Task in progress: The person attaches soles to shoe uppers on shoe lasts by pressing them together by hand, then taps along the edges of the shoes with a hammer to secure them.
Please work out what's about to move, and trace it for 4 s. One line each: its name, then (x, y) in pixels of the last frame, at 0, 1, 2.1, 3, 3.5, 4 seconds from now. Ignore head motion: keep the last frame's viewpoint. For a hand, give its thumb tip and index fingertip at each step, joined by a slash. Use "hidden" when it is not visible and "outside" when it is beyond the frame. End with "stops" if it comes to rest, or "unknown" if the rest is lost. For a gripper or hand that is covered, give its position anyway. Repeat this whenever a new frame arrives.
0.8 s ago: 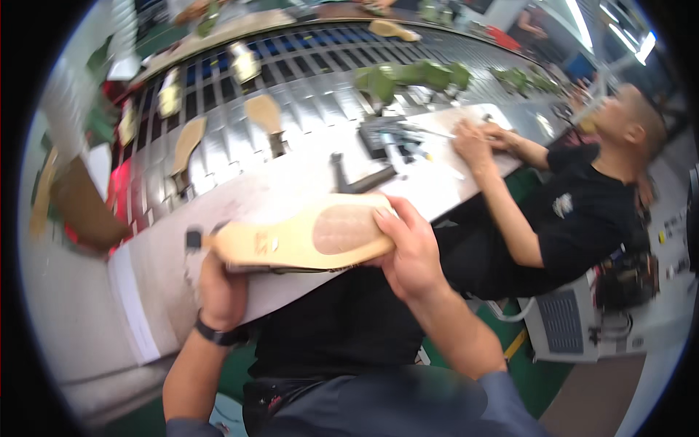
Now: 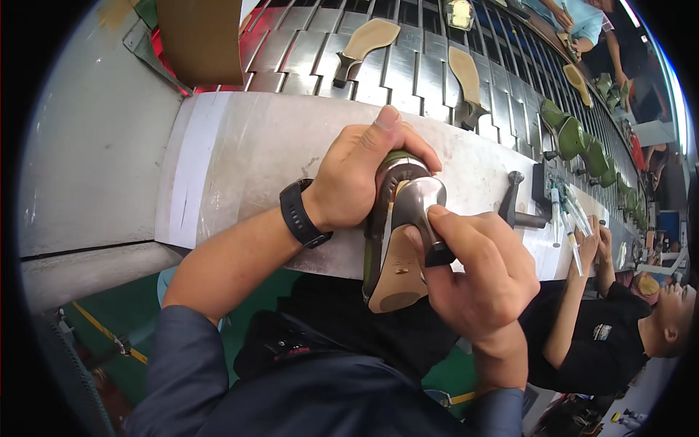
green shoe upper on last: (377, 224) (397, 233) (392, 235) (407, 214) (408, 215) (432, 216)
tan sole with silver heel: (402, 249) (431, 229) (425, 230) (403, 247) (406, 244) (427, 255)
left hand: (382, 98)/(432, 166) (457, 129)/(445, 145) (447, 117)/(432, 139) (379, 266)/(397, 228) (379, 267)/(394, 230) (396, 256)/(414, 208)
right hand: (431, 233)/(436, 202) (435, 192)/(441, 206) (410, 185)/(433, 180) (410, 247)/(427, 203) (413, 244)/(419, 194) (519, 227)/(522, 198)

